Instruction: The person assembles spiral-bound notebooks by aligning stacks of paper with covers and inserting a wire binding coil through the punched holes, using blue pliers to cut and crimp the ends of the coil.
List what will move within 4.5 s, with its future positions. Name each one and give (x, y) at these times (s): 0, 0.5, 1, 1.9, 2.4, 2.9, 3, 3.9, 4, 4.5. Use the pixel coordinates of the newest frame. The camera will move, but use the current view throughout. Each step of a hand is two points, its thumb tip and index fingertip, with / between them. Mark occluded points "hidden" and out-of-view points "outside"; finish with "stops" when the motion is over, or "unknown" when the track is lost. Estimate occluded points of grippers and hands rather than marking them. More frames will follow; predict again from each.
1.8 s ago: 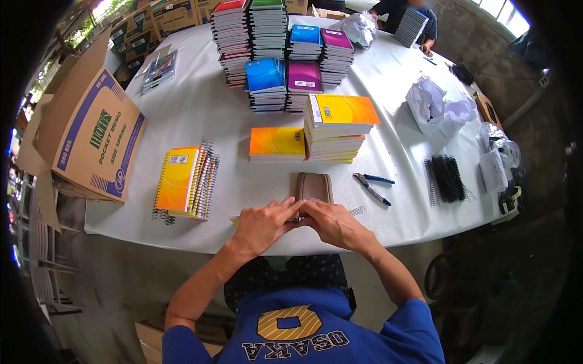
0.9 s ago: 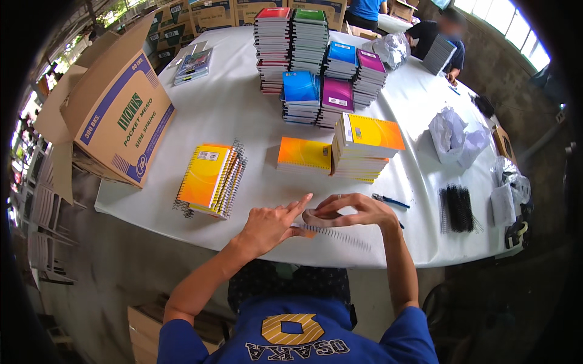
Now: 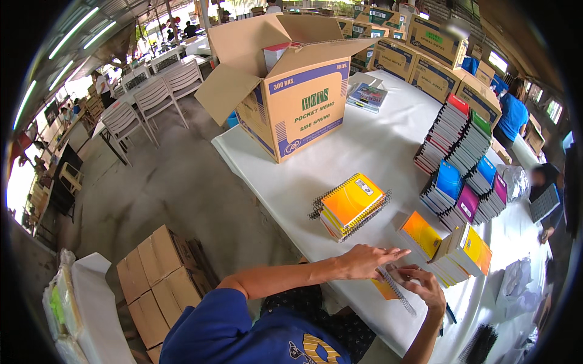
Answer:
blue-handled pliers: (449, 315) (449, 315) (449, 315) (399, 295) (388, 300) (448, 301) (449, 310) stops
brown pad: (403, 275) (398, 274) (390, 269) (413, 285) stops
yellow-orange notebook: (383, 284) (385, 283) (383, 282) (401, 261) (400, 256) (355, 193) stops
yellow-orange notebook: (421, 234) (421, 234) (421, 234) (421, 234) (421, 234) (421, 234) (421, 234) (378, 283) (374, 279) (370, 283)
black wire coil: (397, 290) (395, 283) (388, 283) (402, 267) (405, 263) (364, 202) (369, 203) stops
left hand: (379, 279)/(409, 249) (377, 279)/(394, 239) (374, 280)/(391, 244) (383, 277)/(397, 255) (383, 271)/(399, 250) (343, 228)/(363, 195) (355, 234)/(379, 199) (371, 274)/(391, 263) (362, 274)/(382, 266) (382, 299)/(409, 278)
right hand: (410, 288)/(401, 276) (405, 284)/(398, 272) (401, 283)/(393, 271) (383, 305)/(395, 288) (376, 301)/(373, 292) (442, 301)/(450, 294) (427, 285)/(433, 277) (396, 298)/(410, 283) (388, 296)/(400, 284) (379, 300)/(386, 290)

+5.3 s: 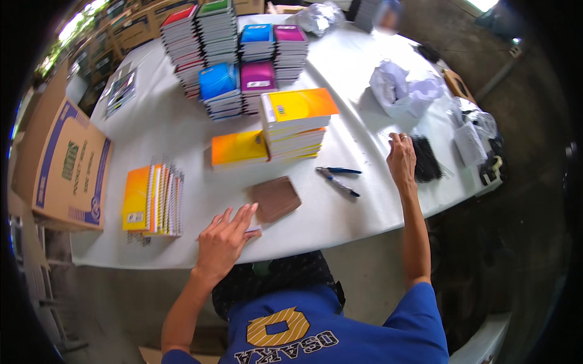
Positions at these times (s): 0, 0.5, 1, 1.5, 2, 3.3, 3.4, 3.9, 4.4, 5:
brown pad: (275, 198) (275, 198) (275, 198) (275, 198) (261, 217) (237, 219) (241, 210) (226, 212) (227, 206) (258, 194)
yellow-orange notebook: (232, 234) (234, 232) (231, 232) (236, 240) (227, 237) (227, 230) (224, 227) (237, 227) (239, 224) (224, 217)
black wire coil: hidden (285, 216) (289, 213) (289, 229) (283, 229) (269, 220) (259, 227) (253, 221) (243, 218) (223, 213)
left hand: (257, 236)/(253, 203) (261, 234)/(255, 205) (260, 233)/(258, 203) (268, 250)/(268, 209) (253, 238)/(242, 192) (240, 231)/(219, 183) (238, 230)/(212, 181) (235, 230)/(203, 185) (231, 232)/(220, 198) (224, 224)/(211, 189)
right hand: (392, 143)/(391, 137) (280, 222)/(275, 214) (278, 218)/(271, 207) (288, 209)/(278, 200) (281, 222)/(265, 214) (263, 219)/(248, 210) (258, 219)/(251, 206) (250, 214)/(239, 206) (250, 213)/(242, 200) (243, 213)/(232, 205)

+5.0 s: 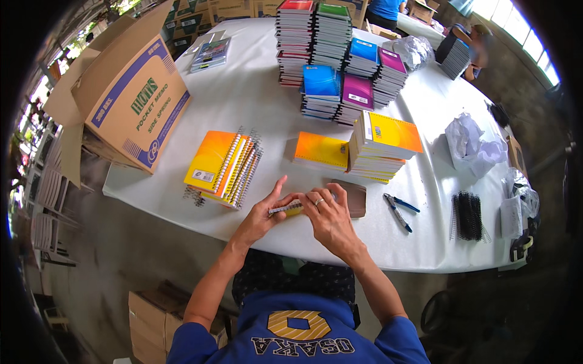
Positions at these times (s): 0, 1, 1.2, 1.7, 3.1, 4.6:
blue-handled pliers: (399, 207) (315, 229) (308, 234) (393, 211) (407, 218) (407, 218)
yellow-orange notebook: (291, 208) (297, 188) (294, 188) (223, 156) stops
yellow-orange notebook: (322, 149) (322, 149) (322, 149) (322, 149) (323, 145) (302, 218)
black wire coil: (293, 205) (303, 190) (301, 191) (236, 147) (202, 150) (202, 150)
left hand: (289, 215)/(286, 178) (302, 210)/(295, 181) (301, 210)/(294, 182) (229, 170)/(216, 138) (302, 207)/(285, 161) (319, 223)/(325, 193)
right hand: (311, 211)/(305, 200) (310, 241)/(316, 219) (307, 244)/(306, 238) (391, 215)/(395, 205) (327, 159)/(332, 144) (450, 201)/(451, 199)

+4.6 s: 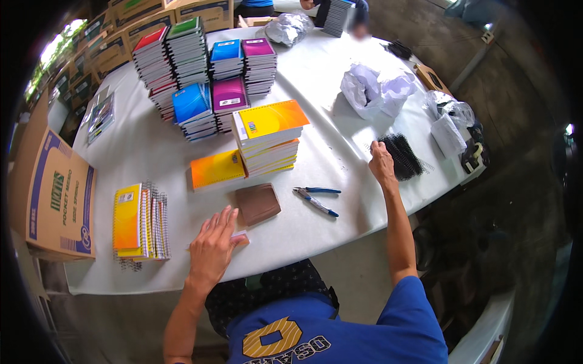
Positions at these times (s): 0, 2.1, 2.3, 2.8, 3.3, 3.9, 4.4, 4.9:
brown pad: (258, 204) (246, 216) (243, 222) (238, 216) (225, 216) (220, 219) (247, 192) (269, 198)
yellow-orange notebook: (221, 241) (220, 240) (221, 238) (221, 235) (216, 236) (223, 236) (227, 231) (218, 215)
black wire coil: (373, 150) (270, 231) (271, 227) (258, 224) (247, 230) (236, 232) (229, 220) (231, 216)
left hand: (242, 238)/(233, 209) (234, 246)/(221, 203) (235, 241)/(222, 197) (229, 240)/(216, 198) (221, 237)/(200, 195) (219, 237)/(187, 198) (217, 240)/(210, 215) (237, 241)/(222, 218)
right hand: (373, 152)/(373, 150) (259, 225)/(246, 217) (263, 222)/(241, 217) (250, 223)/(237, 214) (239, 222)/(224, 215) (230, 226)/(219, 215) (251, 204)/(242, 190) (318, 210)/(313, 191)

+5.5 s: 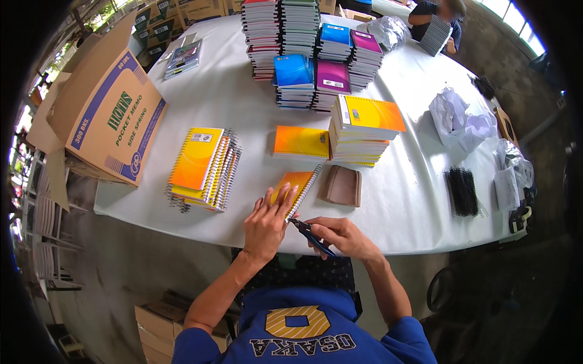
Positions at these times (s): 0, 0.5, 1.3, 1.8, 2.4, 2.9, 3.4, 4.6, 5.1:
blue-handled pliers: (312, 236) (394, 188) (399, 198) stops
yellow-orange notebook: (293, 189) (197, 156) (193, 159) stops
yellow-orange notebook: (302, 141) (302, 141) (301, 171) (292, 215) (291, 214) (289, 213) (289, 211) (287, 211) (286, 215)
black wire coil: (303, 193) (212, 153) stops
black wire coil: hidden hidden hidden hidden hidden (448, 180) (392, 186) (350, 213) (337, 219)
left hand: (296, 214)/(294, 187) (215, 201)/(210, 158) (300, 200)/(288, 167) (283, 221)/(265, 174) (321, 222)/(326, 194) (317, 220)/(323, 191) (316, 217)/(320, 187) (315, 215)/(325, 186) (309, 226)/(318, 184)
right hand: (313, 234)/(304, 221) (393, 192)/(394, 182) (297, 179)/(305, 166) (303, 220)/(308, 213) (446, 179)/(453, 178) (447, 181)/(449, 182) (383, 186)/(381, 177) (334, 220)/(332, 211) (341, 207)/(338, 187)

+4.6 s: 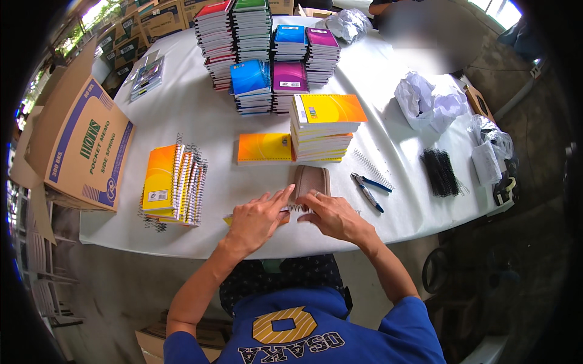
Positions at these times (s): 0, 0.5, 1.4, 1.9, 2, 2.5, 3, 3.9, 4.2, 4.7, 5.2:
blue-handled pliers: (368, 188) (368, 188) (368, 188) (368, 188) (368, 188) (368, 188) (368, 188) (346, 188) (281, 223) (275, 225) (344, 195)
brown pad: (312, 181) (310, 187) (286, 199) (275, 196) (270, 198) (265, 195) (300, 191) stops
yellow-orange notebook: (259, 217) (257, 221) (259, 217) (261, 212) (258, 214) (263, 214) (262, 198) (261, 198) (264, 185) (260, 186) (248, 204)
black wire coil: (321, 209) (307, 218) (301, 218) (284, 210) (279, 215) (270, 212) (264, 202) (269, 191) (269, 187) (265, 189) (256, 200)
left hand: (285, 216)/(291, 186) (281, 229)/(283, 186) (265, 221)/(265, 179) (258, 215)/(231, 165) (257, 216)/(229, 169) (255, 217)/(235, 175) (256, 215)/(259, 191) (265, 210)/(258, 185) (268, 208)/(255, 180) (261, 207)/(252, 181) (247, 221)/(246, 183)
right hand: (305, 219)/(302, 210) (311, 205)/(306, 186) (293, 208)/(281, 197) (294, 196)/(269, 191) (279, 206)/(263, 196) (270, 205)/(260, 192) (329, 199)/(335, 172) (346, 205)/(350, 186) (285, 238)/(279, 215) (285, 239)/(277, 218) (340, 202)/(344, 177)

